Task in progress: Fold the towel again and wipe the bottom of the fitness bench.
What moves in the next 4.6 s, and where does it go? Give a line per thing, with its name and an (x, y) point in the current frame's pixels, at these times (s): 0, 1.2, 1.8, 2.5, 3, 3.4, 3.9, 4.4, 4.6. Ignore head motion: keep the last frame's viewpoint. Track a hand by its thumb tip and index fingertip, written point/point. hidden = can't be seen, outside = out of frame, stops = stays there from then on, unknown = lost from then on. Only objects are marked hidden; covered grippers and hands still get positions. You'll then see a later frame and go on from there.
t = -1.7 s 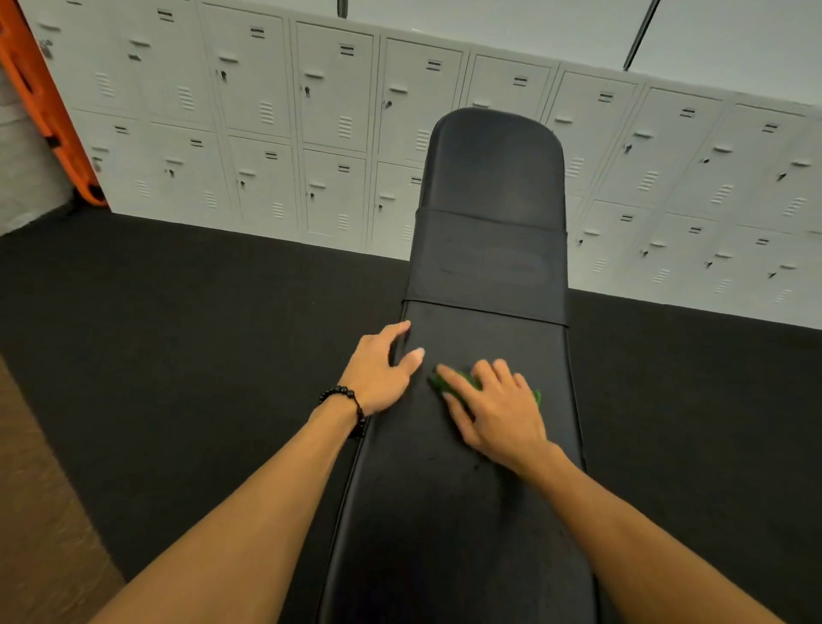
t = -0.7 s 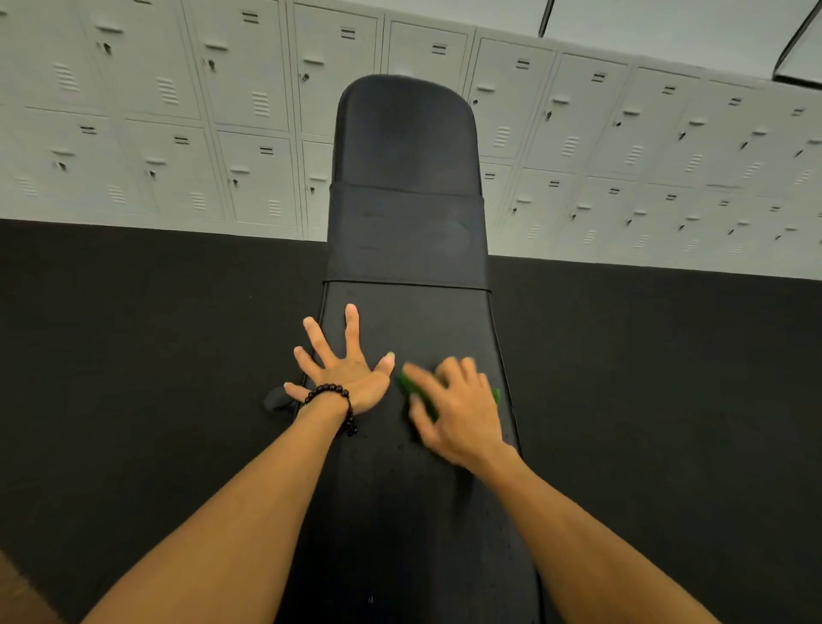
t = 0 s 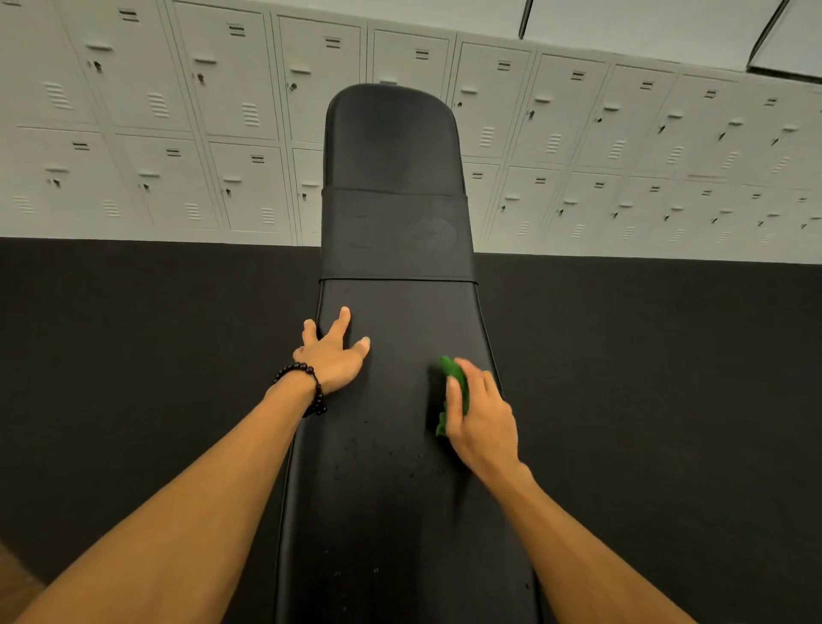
green towel: (453, 392) (319, 504) (344, 418) (336, 477) (341, 499) (339, 496) (410, 444) (399, 460) (450, 453)
left hand: (365, 337)/(345, 308) (240, 441)/(279, 445) (276, 409)/(287, 401) (307, 370)/(310, 364) (279, 387)/(286, 377) (290, 402)/(286, 388) (346, 419)/(327, 390) (354, 416)/(327, 390) (365, 425)/(326, 390)
right hand: (450, 380)/(451, 363) (298, 539)/(280, 506) (337, 400)/(349, 398) (308, 501)/(299, 462) (329, 519)/(314, 483) (323, 522)/(304, 492) (384, 447)/(392, 408) (376, 475)/(364, 439) (432, 461)/(427, 428)

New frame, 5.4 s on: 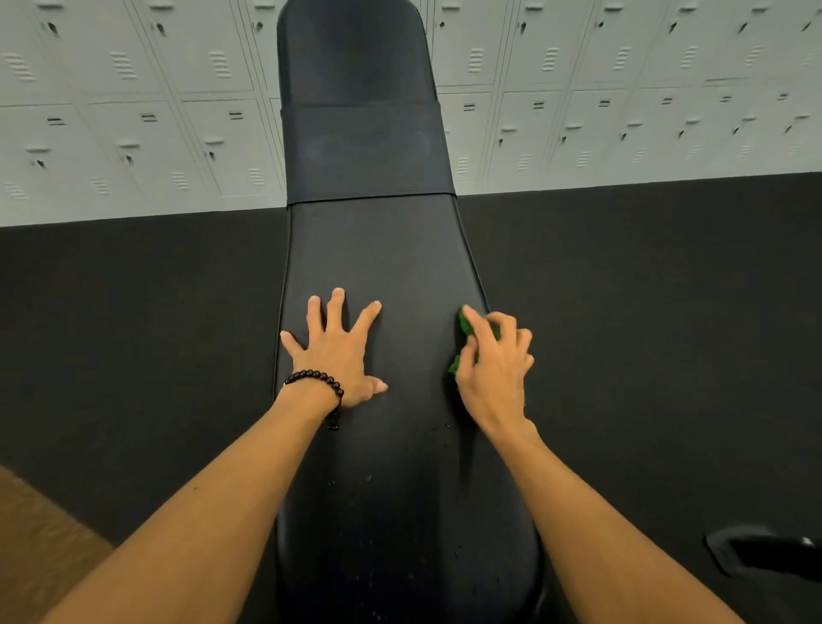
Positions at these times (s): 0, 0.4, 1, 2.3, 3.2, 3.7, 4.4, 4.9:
green towel: (475, 338) (471, 318) (465, 273) (340, 313) (354, 383) (365, 398) (319, 474) (323, 502)
left hand: (388, 383)/(376, 298) (386, 383)/(375, 301) (387, 385)/(377, 302) (263, 329)/(263, 309) (317, 381)/(308, 339) (289, 392)/(309, 351) (265, 408)/(264, 389) (271, 438)/(278, 434)
right hand: (473, 347)/(467, 316) (474, 326)/(472, 293) (458, 280)/(466, 247) (330, 329)/(302, 300) (359, 412)/(336, 375) (362, 431)/(344, 388) (314, 508)/(277, 482) (307, 548)/(276, 511)

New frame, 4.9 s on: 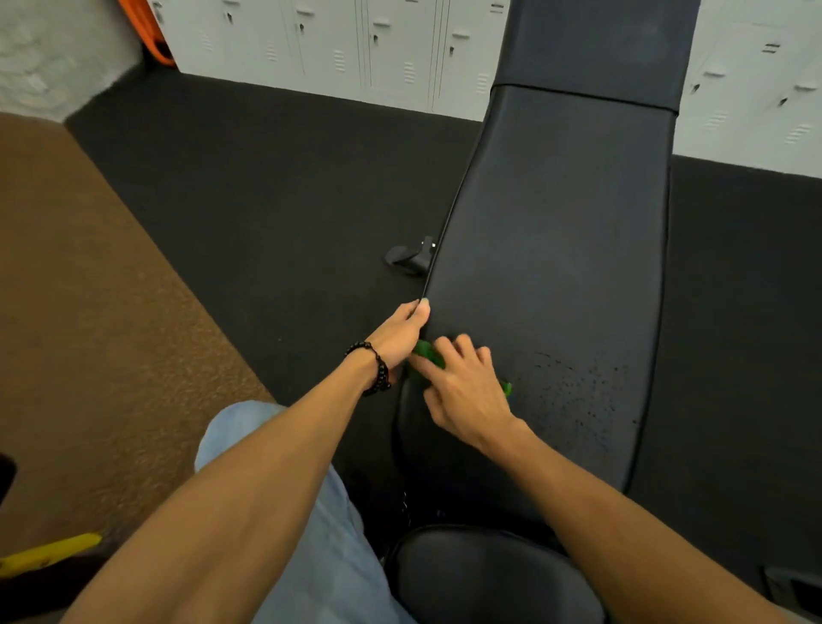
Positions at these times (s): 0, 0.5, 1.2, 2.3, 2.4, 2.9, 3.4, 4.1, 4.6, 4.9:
green towel: (452, 365) (463, 367) (455, 342) (584, 359) (555, 389) (624, 377) (643, 368) (649, 312) (649, 349) (642, 349)
left hand: (428, 296)/(423, 300) (425, 305)/(412, 317) (411, 296)/(406, 310) (519, 367)/(501, 304) (515, 362)/(506, 295) (515, 362)/(514, 288) (517, 366)/(516, 291) (565, 359)/(582, 262) stops
right hand: (431, 394)/(413, 358) (462, 390)/(449, 363) (444, 366)/(434, 332) (569, 383)/(572, 347) (550, 411)/(546, 381) (615, 387)/(616, 364) (628, 387)/(629, 354) (635, 333)/(638, 288) (635, 386)/(646, 335) (625, 388)/(639, 338)

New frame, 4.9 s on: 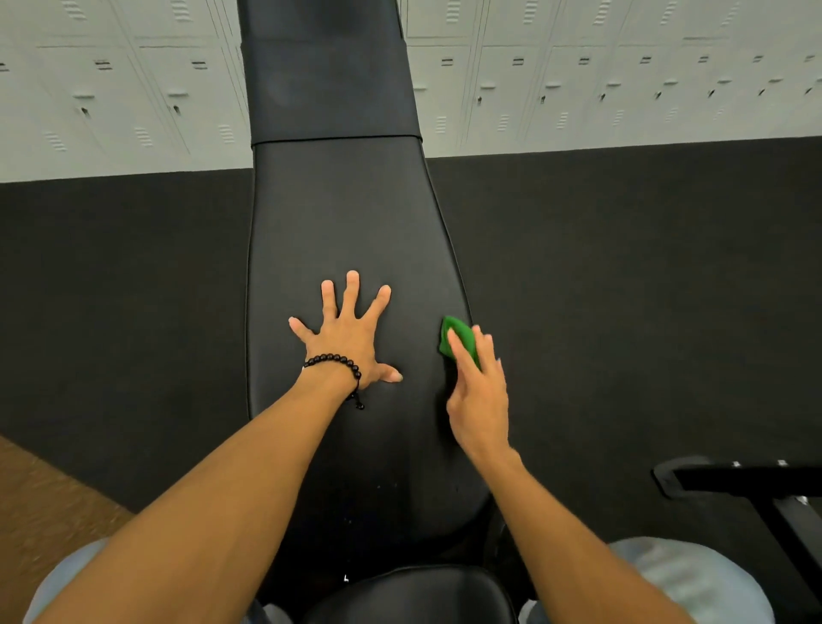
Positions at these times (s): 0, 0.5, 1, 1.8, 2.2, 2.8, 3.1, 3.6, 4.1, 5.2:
green towel: (462, 342) (444, 339) (399, 376) (402, 421) (372, 377) (312, 318) (306, 381) (281, 424) (273, 516) (248, 232)
left hand: (403, 378)/(385, 285) (462, 304)/(450, 331) (420, 299)/(419, 315) (392, 422)/(385, 414) (367, 353)/(384, 361) (261, 281)/(252, 272) (237, 289)/(252, 286) (241, 375)/(274, 398) (248, 410)/(287, 450) (196, 324)/(226, 334)
right hand: (463, 381)/(455, 334) (436, 343)/(450, 283) (431, 344)/(413, 325) (390, 420)/(405, 410) (347, 409)/(357, 337) (323, 348)/(294, 303) (338, 391)/(278, 372) (307, 450)/(270, 407) (304, 517)/(251, 519) (258, 256)/(253, 241)

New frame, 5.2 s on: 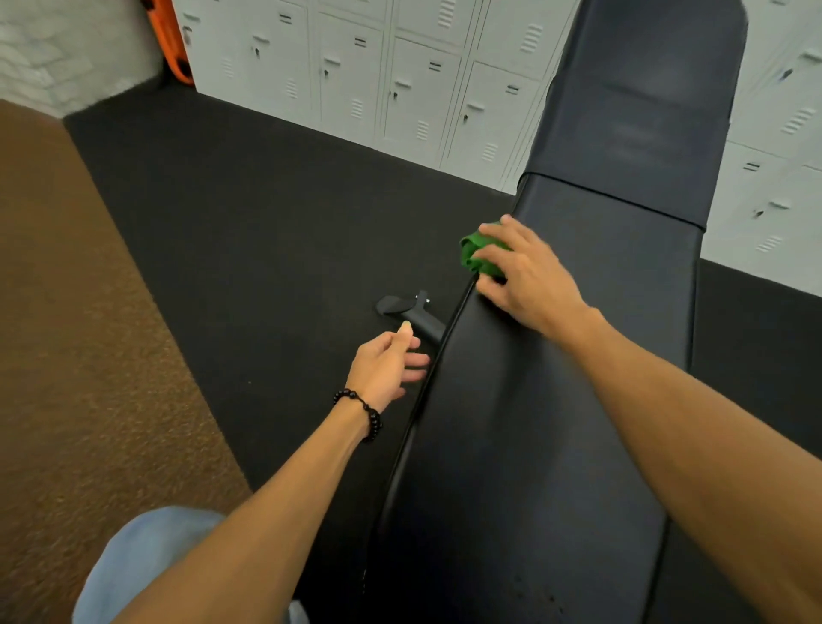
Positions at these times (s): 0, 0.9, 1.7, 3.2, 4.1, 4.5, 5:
green towel: (487, 253) (472, 270) (397, 530) outside (538, 599) (520, 522) (454, 579)
left hand: (407, 322)/(421, 341) (453, 264)/(451, 288) (467, 441)/(471, 386) (464, 480)/(478, 426) (499, 509)/(473, 425) (443, 441)/(414, 400) (508, 486)/(489, 414)
right hand: (486, 281)/(484, 263) (470, 293)/(467, 283) (403, 586)/(380, 545) outside outside (506, 543)/(524, 488) outside/(436, 591)

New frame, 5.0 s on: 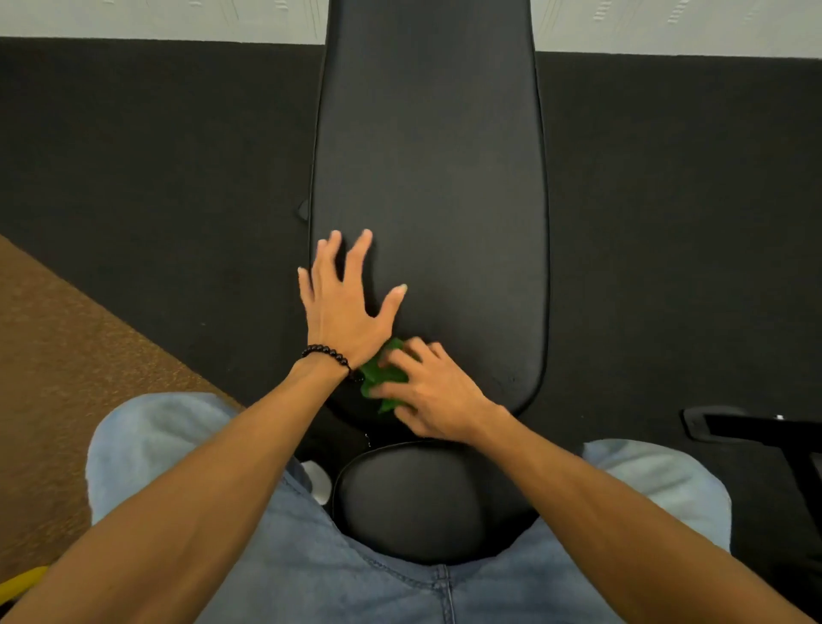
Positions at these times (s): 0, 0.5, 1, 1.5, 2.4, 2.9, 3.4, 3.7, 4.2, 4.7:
green towel: (385, 376) (447, 385) (471, 364) (493, 403) (462, 415) (391, 421) (468, 393) (491, 359) (493, 345) (488, 311)
left hand: (399, 286)/(364, 233) (447, 266)/(456, 225) (455, 273)/(457, 226) (475, 299)/(459, 226) (467, 274)/(457, 232) (416, 362)/(417, 379) (476, 389)/(477, 380) (495, 331)/(508, 337) (490, 351)/(507, 290) (492, 282)/(488, 296)
right hand: (397, 409)/(373, 388) (452, 413)/(425, 385) (478, 398)/(463, 378) (491, 417)/(502, 391) (479, 422)/(451, 407) (401, 418)/(381, 400) (501, 339)/(482, 340) (577, 309)/(501, 323) (492, 367)/(508, 315) (442, 338)/(496, 259)

